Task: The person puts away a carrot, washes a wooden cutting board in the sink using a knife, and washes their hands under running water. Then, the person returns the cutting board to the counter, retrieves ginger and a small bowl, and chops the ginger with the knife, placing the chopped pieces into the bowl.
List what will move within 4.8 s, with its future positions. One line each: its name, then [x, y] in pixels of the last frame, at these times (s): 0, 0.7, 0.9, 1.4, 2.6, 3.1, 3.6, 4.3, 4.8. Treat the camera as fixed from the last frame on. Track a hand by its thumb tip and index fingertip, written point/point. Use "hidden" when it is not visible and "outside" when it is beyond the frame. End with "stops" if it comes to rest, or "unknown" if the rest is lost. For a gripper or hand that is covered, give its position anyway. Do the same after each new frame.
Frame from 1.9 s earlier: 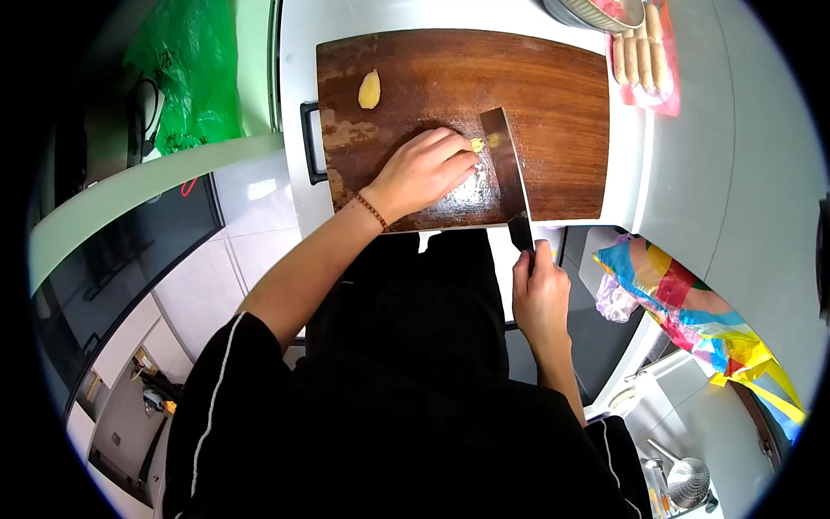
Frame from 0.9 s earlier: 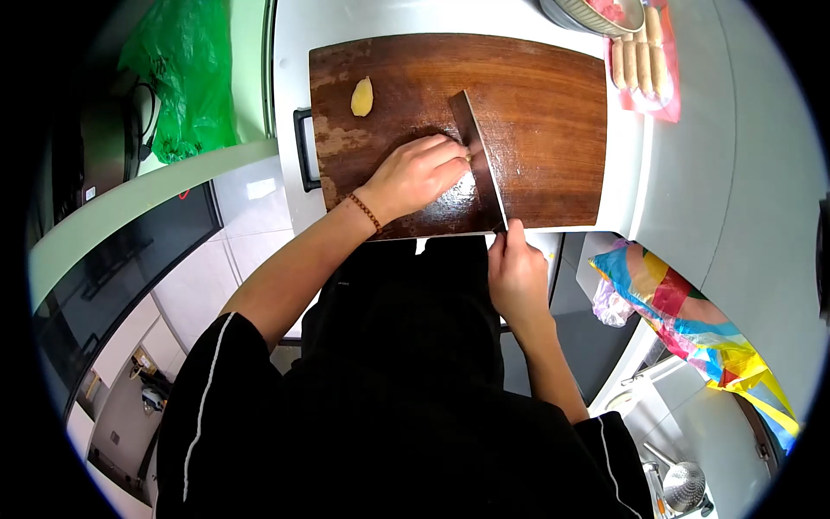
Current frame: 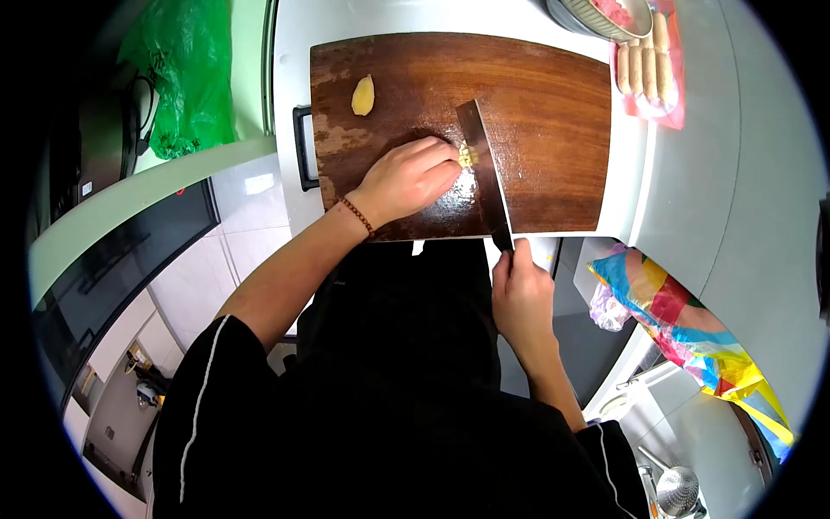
cleaver with wooden handle: [488, 174] [481, 175] [472, 185] [475, 176] [455, 172] [456, 180] [555, 169] [540, 201] [468, 181]
thick piece of ginger: [363, 96] [363, 96] [363, 96] [363, 96] [363, 96] [364, 95] [399, 144] [386, 133] [391, 145]
left hand: [456, 174]/[453, 172] [449, 180]/[450, 170] [447, 179]/[451, 172] [440, 182]/[442, 173] [437, 181]/[438, 174] [360, 99]/[352, 89] [402, 149]/[390, 141] [442, 138]/[448, 133] [389, 166]/[389, 141]
right hand: [500, 256]/[508, 259] [500, 260]/[509, 267] [494, 268]/[501, 272] [495, 263]/[503, 270] [472, 249]/[481, 251] [485, 252]/[492, 250] [558, 241]/[556, 244] [551, 250]/[542, 266] [489, 249]/[493, 251]

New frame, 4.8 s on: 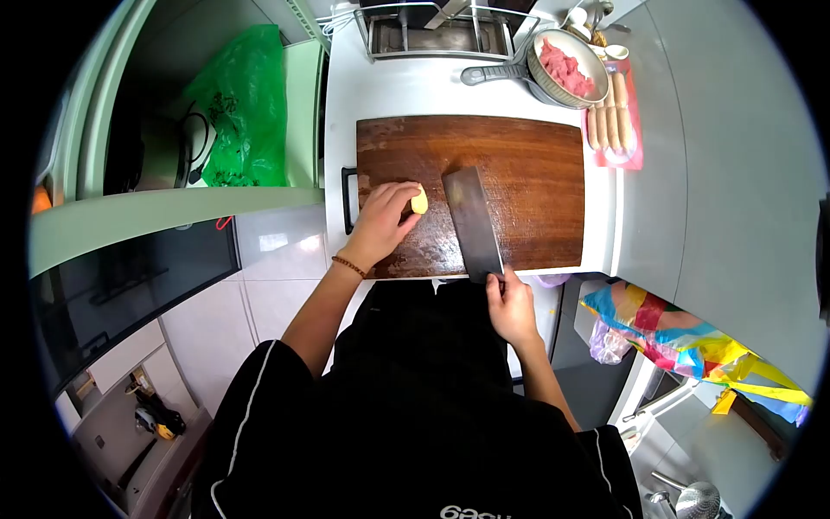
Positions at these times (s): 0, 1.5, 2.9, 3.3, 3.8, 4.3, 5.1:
cleaver with wooden handle: [475, 228] [516, 181] stops
black dish drawer: hidden [474, 507] [417, 459] [404, 420] [386, 385] stops
left hand: [418, 215]/[419, 196] [430, 217]/[436, 202] [420, 342]/[412, 333] [420, 338]/[413, 330] [427, 369]/[419, 358] [410, 377]/[400, 373] [416, 361]/[407, 359]
right hand: [492, 276]/[495, 279] [515, 343]/[529, 332] [408, 470]/[413, 467] [406, 451]/[409, 446] [374, 447]/[372, 450] [407, 448]/[415, 455] [418, 438]/[411, 448]

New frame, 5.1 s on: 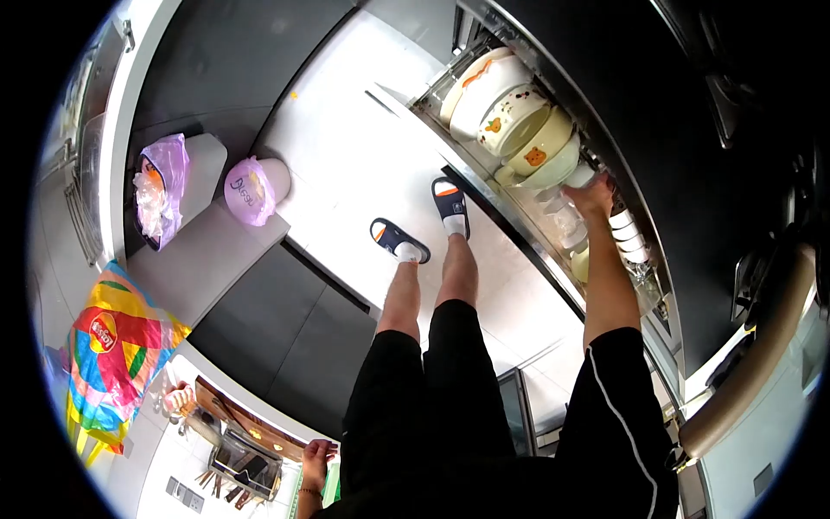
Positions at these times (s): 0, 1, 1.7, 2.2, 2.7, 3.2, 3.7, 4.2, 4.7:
cleaver with wooden handle: [230, 413] [230, 413] [230, 413] [230, 413] [230, 413] [230, 417] [235, 405] [255, 454] [266, 465]
bunch of finely cut ginger: [255, 433] [255, 433] [255, 433] [255, 433] [255, 433] [255, 433] [249, 426] [262, 448] [276, 468]
small white floral bowl: [580, 175] [379, 330] [319, 436] [324, 447] [310, 471] [289, 459] [286, 467] stops
black dish drawer: [516, 234] [533, 242] [582, 175] [511, 145] hidden hidden hidden hidden hidden
left hand: [323, 441]/[329, 444] [363, 359]/[373, 307] [316, 461]/[317, 430] [333, 470]/[321, 447] [319, 484]/[311, 476] [299, 470]/[302, 471] [236, 436]/[250, 448] [251, 480]/[258, 485] [276, 487]/[277, 486]
right hand: [560, 192]/[600, 174] [535, 272]/[523, 266] [585, 209]/[582, 199] [494, 231]/[498, 213] [226, 409]/[218, 405] [222, 427]/[215, 429] [223, 419]/[223, 412] [245, 471]/[245, 467] [256, 486]/[253, 479]

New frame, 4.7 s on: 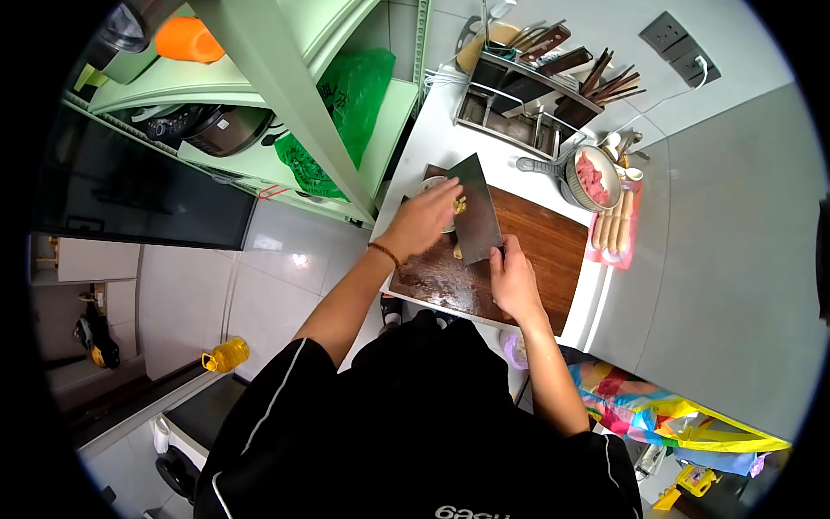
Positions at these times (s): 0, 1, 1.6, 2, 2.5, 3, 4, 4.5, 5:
cleaver with wooden handle: [476, 211] [523, 221] [538, 298] [524, 280] [515, 282] [528, 287] [520, 289] stops
bunch of finely cut ginger: [459, 205] [440, 208] stops
thick piece of ginger: [458, 252] [458, 252] [486, 267] [506, 277] stops
left hand: [453, 217]/[455, 193] [449, 209]/[435, 197] [464, 263]/[470, 252] [512, 279]/[513, 269] [504, 282]/[510, 275] stops
right hand: [494, 250]/[500, 244] [546, 269]/[547, 266] [544, 340]/[549, 337] [532, 324]/[538, 317] [519, 327]/[526, 317] [531, 339]/[538, 326] stops

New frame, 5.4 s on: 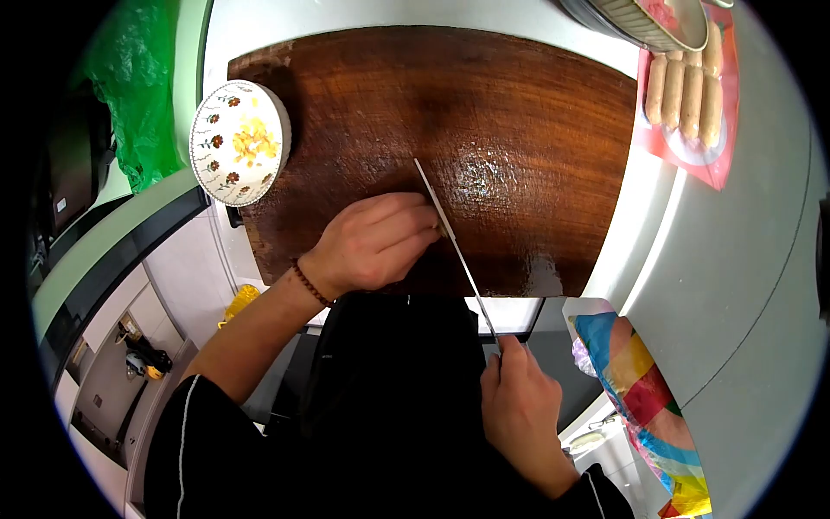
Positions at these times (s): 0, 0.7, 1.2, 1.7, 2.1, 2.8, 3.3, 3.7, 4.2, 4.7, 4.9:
cleaver with wooden handle: [455, 247] [603, 216] [561, 256] [514, 260] [499, 262] [491, 263] [489, 257] [480, 237] [473, 246] [535, 257] [550, 263]
thick piece of ginger: [441, 226] [462, 208] [465, 226] [456, 245] [465, 241] [468, 241] [465, 232] [463, 234] [463, 237] [476, 230] [476, 230]
left hand: [425, 237]/[427, 229] [420, 185]/[426, 171] [445, 224]/[455, 209] [438, 272]/[449, 258] [445, 268]/[453, 254] [445, 263]/[459, 252] [446, 263]/[458, 252] [449, 260]/[457, 252] [449, 259]/[459, 250] [429, 242]/[428, 235] [424, 175]/[415, 166]
right hand: [489, 362]/[499, 339] [587, 332]/[592, 320] [557, 335]/[559, 324] [531, 344]/[542, 345] [507, 349]/[518, 359] [494, 362]/[504, 369] [490, 356]/[499, 364] [486, 338]/[495, 346] [479, 344]/[489, 349] [531, 343]/[534, 332] [537, 342]/[538, 332]

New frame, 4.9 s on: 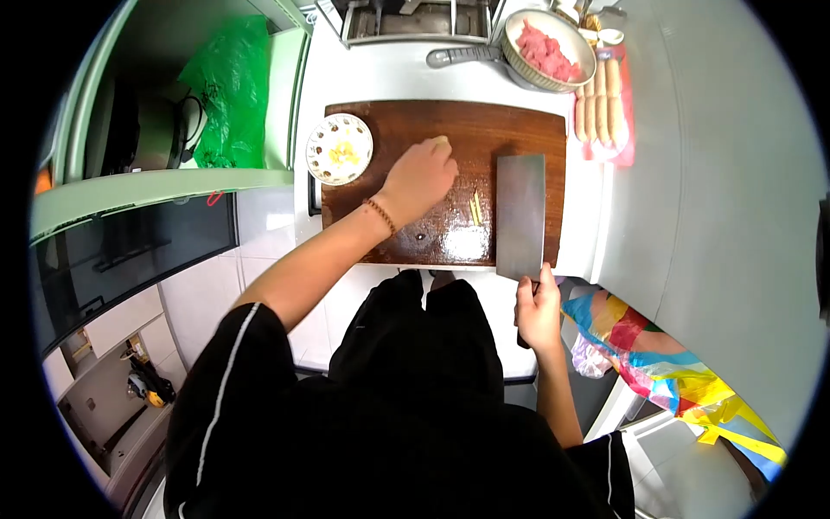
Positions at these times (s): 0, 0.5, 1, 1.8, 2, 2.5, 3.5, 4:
cleaver with wooden handle: [520, 221] [517, 223] [539, 245] [495, 233] [495, 233] stops
left hand: [446, 174]/[441, 169] [464, 167]/[474, 175] [472, 221]/[480, 210] [450, 228]/[446, 219] [454, 221]/[448, 211] [470, 216]/[469, 207] [460, 221]/[465, 203] [463, 221]/[466, 214]
right hand: [522, 277]/[522, 270] [524, 279]/[520, 265] [544, 297]/[545, 290] [506, 293]/[513, 294] [505, 292]/[512, 292] [507, 291]/[514, 294] [506, 291]/[512, 292] [502, 301]/[509, 303]

